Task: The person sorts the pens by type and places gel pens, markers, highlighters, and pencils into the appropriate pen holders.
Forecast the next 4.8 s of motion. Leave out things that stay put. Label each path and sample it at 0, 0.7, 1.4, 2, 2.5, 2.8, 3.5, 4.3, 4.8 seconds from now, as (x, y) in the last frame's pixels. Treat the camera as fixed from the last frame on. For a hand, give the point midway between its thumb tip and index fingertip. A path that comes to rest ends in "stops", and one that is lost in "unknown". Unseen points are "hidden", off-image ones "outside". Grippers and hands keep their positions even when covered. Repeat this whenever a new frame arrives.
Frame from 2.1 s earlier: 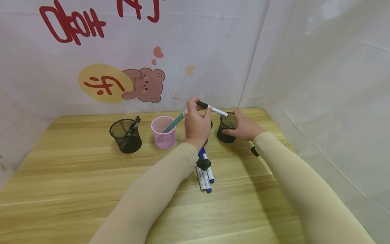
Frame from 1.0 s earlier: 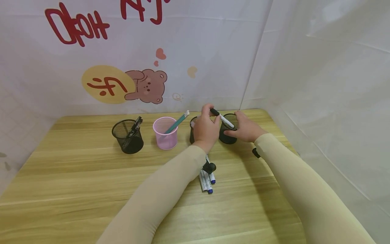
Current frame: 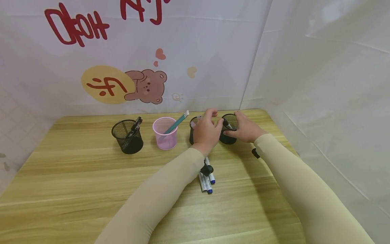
white marker with black cap: (202, 180) (202, 180) (202, 180) (202, 180) (199, 172) (199, 173) (199, 173) (195, 171) (194, 168)
left hand: (221, 115) (212, 129) (198, 161) (199, 162) (198, 161) (197, 160) (198, 158) (195, 159) (197, 153)

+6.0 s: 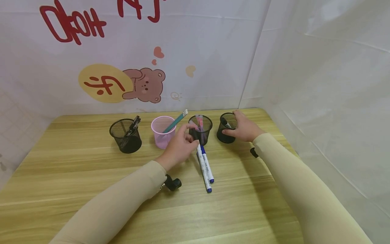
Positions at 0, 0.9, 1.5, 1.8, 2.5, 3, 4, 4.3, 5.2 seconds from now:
white marker with black cap: (199, 148) (201, 134) (205, 123) (208, 119) (217, 116) (218, 117) (223, 120) (227, 124) (227, 124)
left hand: (197, 135) (194, 122) (197, 114) (199, 111) (210, 109) (210, 108) (216, 113) (218, 115) (216, 120)

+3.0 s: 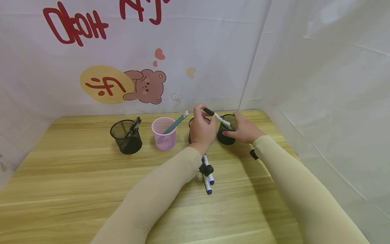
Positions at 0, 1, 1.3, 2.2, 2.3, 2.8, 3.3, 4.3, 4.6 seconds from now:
white marker with black cap: (218, 118) (223, 122) (227, 125) stops
left hand: (211, 110) (216, 115) (219, 116) (216, 122) (214, 123) (204, 137) (202, 158) (204, 163) (203, 163)

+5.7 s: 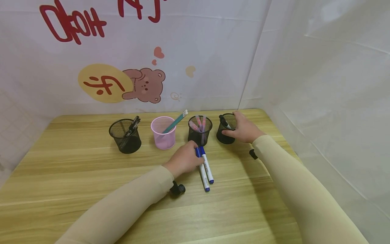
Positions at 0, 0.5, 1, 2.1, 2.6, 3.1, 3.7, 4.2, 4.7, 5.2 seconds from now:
white marker with blue cap: (202, 169) (202, 169) (202, 166) (204, 154) (205, 145) (205, 137) (204, 126) (205, 116) (208, 112) (213, 116)
left hand: (200, 154) (201, 153) (202, 149) (202, 138) (202, 131) (199, 123) (195, 115) (195, 110) (199, 108) (204, 111)

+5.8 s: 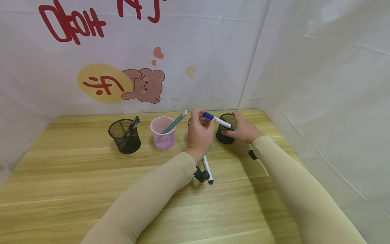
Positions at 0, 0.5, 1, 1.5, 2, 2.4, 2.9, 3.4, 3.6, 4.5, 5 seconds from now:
white marker with blue cap: (218, 120) (222, 122) (230, 127) stops
left hand: (211, 116) (214, 118) (216, 121) (217, 123) (213, 131) (209, 146) (207, 158) stops

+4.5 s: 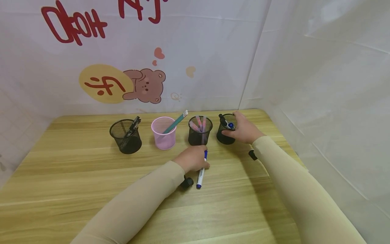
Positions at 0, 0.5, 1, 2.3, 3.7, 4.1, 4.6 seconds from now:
white marker with blue cap: (202, 170) (202, 170) (202, 170) (203, 165) (210, 143) (208, 134) (204, 123)
left hand: (209, 158) (208, 158) (208, 157) (206, 150) (207, 130) (204, 121) (198, 114)

